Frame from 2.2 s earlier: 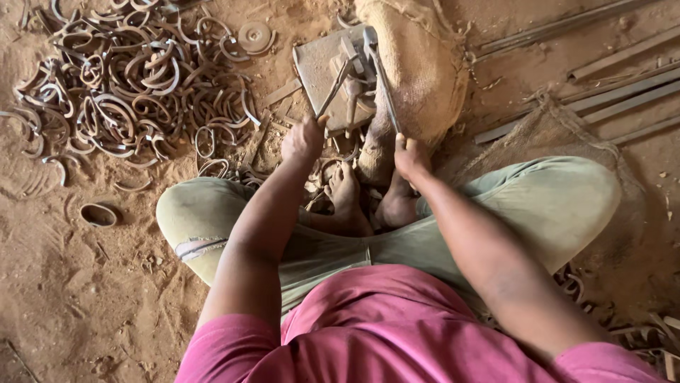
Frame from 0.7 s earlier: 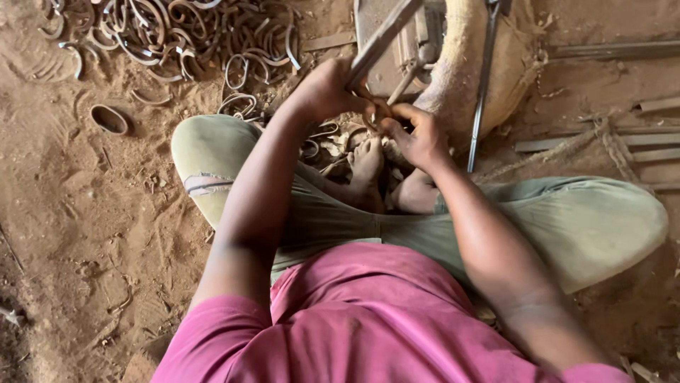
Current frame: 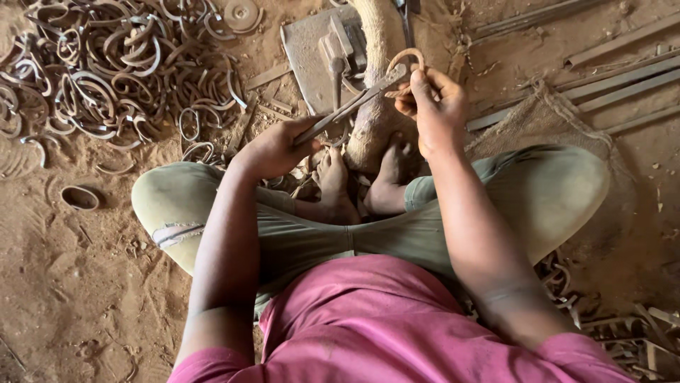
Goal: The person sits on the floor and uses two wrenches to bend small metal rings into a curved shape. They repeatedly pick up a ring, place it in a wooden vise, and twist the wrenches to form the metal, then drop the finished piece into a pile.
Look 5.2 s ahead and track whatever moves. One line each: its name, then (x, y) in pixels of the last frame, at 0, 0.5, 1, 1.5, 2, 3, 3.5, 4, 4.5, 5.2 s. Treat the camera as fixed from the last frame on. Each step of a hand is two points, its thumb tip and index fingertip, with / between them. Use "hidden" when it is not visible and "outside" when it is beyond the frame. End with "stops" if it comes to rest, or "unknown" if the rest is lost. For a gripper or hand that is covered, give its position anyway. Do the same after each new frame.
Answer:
long iron tongs: (342, 111) (329, 143) (266, 37) (288, 64) (305, 85) (312, 81) (316, 79) (311, 79) (309, 87) (305, 88)
metal-handled hammer: (408, 32) (408, 32) (417, 57) (411, 75) (422, 31) (369, 63) (367, 65) (365, 65) (367, 69) (371, 67)
small rusty metal ring: (407, 66) (412, 82) (383, 68) (357, 54) (333, 42) (338, 39) stops
left hand: (320, 146)/(326, 122) (295, 192)/(299, 180) (256, 85)/(243, 86) (297, 118)/(294, 116) (290, 120)/(295, 116) (295, 123)/(299, 116) (294, 122)/(303, 116) (298, 117)/(305, 112) (292, 127)/(294, 102) (290, 127)/(287, 109)
right hand: (416, 73)/(409, 74) (401, 78)/(395, 79) (404, 107)/(424, 106) (398, 100)/(405, 110) (427, 63)/(434, 69) (395, 101)/(396, 117) (392, 104)/(392, 120) (390, 105)/(391, 120) (386, 113)/(389, 119) (383, 120)/(387, 134)

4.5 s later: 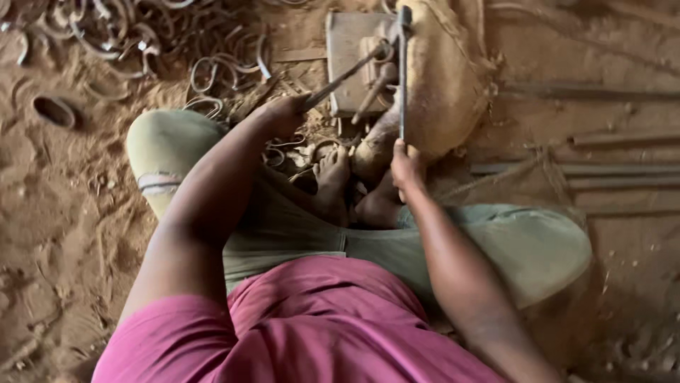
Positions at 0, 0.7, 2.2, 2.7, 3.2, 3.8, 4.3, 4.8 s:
metal-handled hammer: (403, 85) (401, 85) (397, 95) (411, 103) (419, 98) (446, 93) (418, 78) (403, 88)
left hand: (305, 116)/(315, 92) (305, 115)/(306, 96) (306, 109)/(300, 107) (313, 114)/(312, 104) (310, 114)/(313, 86) (320, 100)/(305, 106) (323, 104)/(308, 112) (326, 103)/(309, 116)
right hand: (402, 132)/(401, 139) (396, 138)/(394, 152) (397, 143)/(396, 158) (418, 153)/(417, 168) (423, 148)/(424, 151) (426, 138)/(420, 155) (413, 136)/(407, 152) (401, 142)/(401, 156)

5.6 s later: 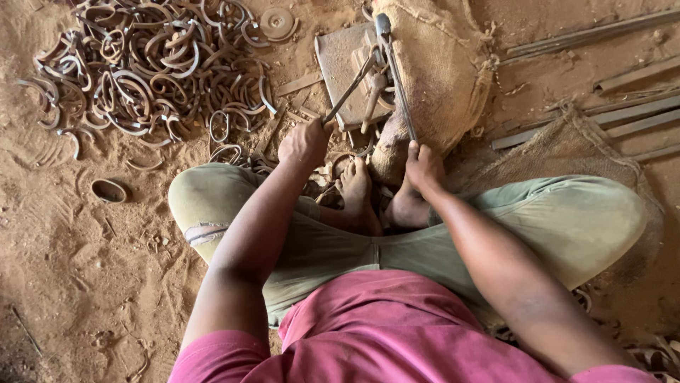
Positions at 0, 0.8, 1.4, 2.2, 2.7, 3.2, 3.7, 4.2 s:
metal-handled hammer: (399, 87) (379, 97) (389, 94) (410, 71) (398, 89) stops
left hand: (331, 123)/(322, 136) (343, 114)/(335, 112) (342, 112)/(324, 123) (337, 124)/(319, 136) (336, 122)/(320, 137) (337, 124)/(318, 147) (340, 123)/(319, 145) (334, 125)/(318, 141)
right hand: (412, 141)/(418, 156) (415, 130)/(420, 141) (420, 112)/(423, 131) (420, 125)/(415, 147) (411, 145)/(412, 158) (413, 145)/(414, 160) (414, 143)/(417, 159) (418, 142)/(424, 160)

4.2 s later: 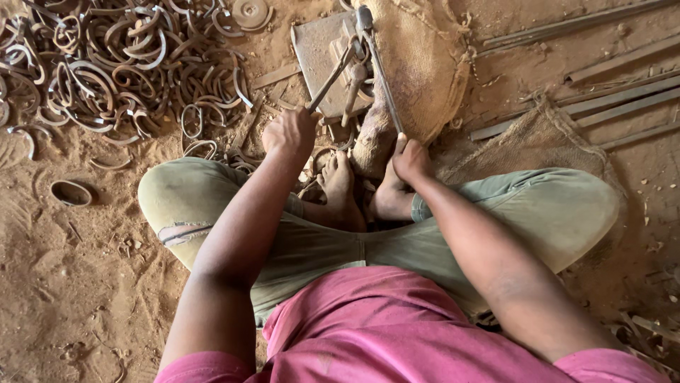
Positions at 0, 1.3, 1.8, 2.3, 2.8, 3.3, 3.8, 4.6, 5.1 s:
long iron tongs: (328, 83) (329, 83) (335, 67) (325, 91) (322, 86) (316, 69) (333, 81) (325, 77) (322, 82)
metal-handled hammer: (382, 81) (383, 83) (400, 76) (395, 62) (411, 26) (411, 26) (411, 26) (436, 63) (399, 51)
small rusty metal ring: (359, 48) (360, 47) (373, 37) (373, 37) (373, 37) (382, 38) (388, 42) (363, 43) (363, 46)
left hand: (313, 118)/(297, 135) (318, 121)/(303, 134) (312, 114)/(304, 123) (306, 134)/(304, 125) (290, 134)/(304, 102) (280, 117)/(295, 86) (293, 127)/(306, 96) (299, 108)/(294, 111) (293, 114)/(296, 112)
right hand: (399, 134)/(405, 152) (398, 135)/(405, 148) (401, 131)/(405, 143) (407, 118)/(402, 136) (398, 85)/(397, 74) (383, 34)/(382, 35) (397, 25)/(394, 25) (436, 98)/(438, 108) (418, 114)/(408, 138)

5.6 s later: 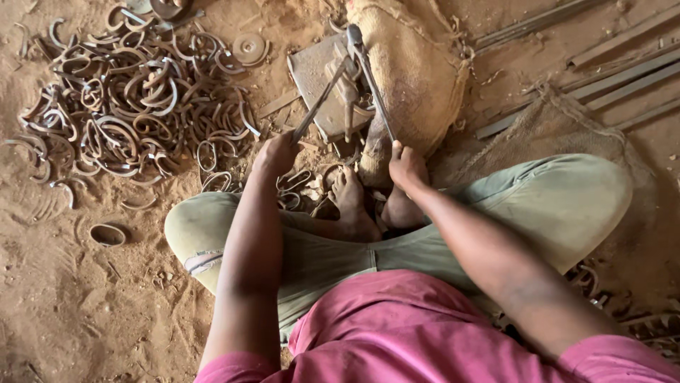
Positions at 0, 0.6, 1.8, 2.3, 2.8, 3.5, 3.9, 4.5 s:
long iron tongs: (318, 104) (318, 99) (320, 96) (322, 96) (321, 97) (297, 107) stops
metal-handled hammer: (376, 94) (376, 86) (376, 96) (376, 98) (376, 98) (382, 92) (407, 141) (405, 156)
left hand: (300, 144)/(296, 133) (305, 130)/(293, 137) (302, 133)/(291, 140) (292, 141)/(289, 137) (296, 133)/(290, 139) (290, 142)/(280, 143) (288, 153)/(289, 133) (271, 152)/(287, 121)
right hand: (396, 142)/(401, 156) (396, 141)/(401, 156) (395, 145)/(401, 159) (396, 146)/(399, 158) (395, 144)/(402, 157) (396, 134)/(402, 148) (424, 170)/(425, 189) (363, 40)/(349, 42)

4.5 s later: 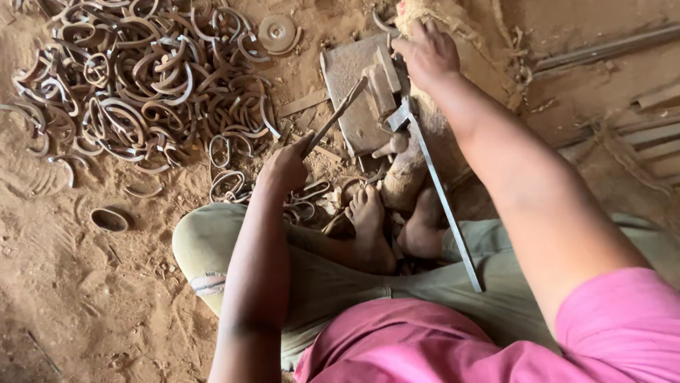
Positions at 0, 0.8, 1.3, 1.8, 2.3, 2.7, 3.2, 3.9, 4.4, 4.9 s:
long iron tongs: (331, 120) (350, 111) (353, 113) (355, 116) (355, 109) (345, 102) (345, 90) (345, 89) (344, 93) (356, 94)
metal-handled hammer: (440, 191) (440, 191) (440, 191) (435, 190) (450, 165) (464, 136) (437, 97) (422, 114) (420, 114) (425, 105)
small rusty metal ring: hidden (414, 72) (397, 80) (395, 81) (398, 89) (399, 86) (402, 86) (404, 84) (402, 85) (401, 93)
left hand: (292, 164)/(313, 129) (308, 160)/(322, 125) (328, 143)/(325, 136) (319, 152)/(326, 141) (329, 136)/(325, 128) (317, 123)/(296, 126) (326, 107)/(297, 100) (320, 109)/(295, 106) (323, 114)/(300, 108) (337, 117)/(329, 94)
right hand: (413, 48)/(396, 47) (416, 56)/(410, 60) (440, 95)/(443, 81) (431, 204)/(431, 202) (447, 174)/(438, 180) (457, 164)/(456, 169) (445, 151)/(439, 165) (432, 158)/(432, 172) (428, 155)/(432, 170) (435, 146)/(439, 169)

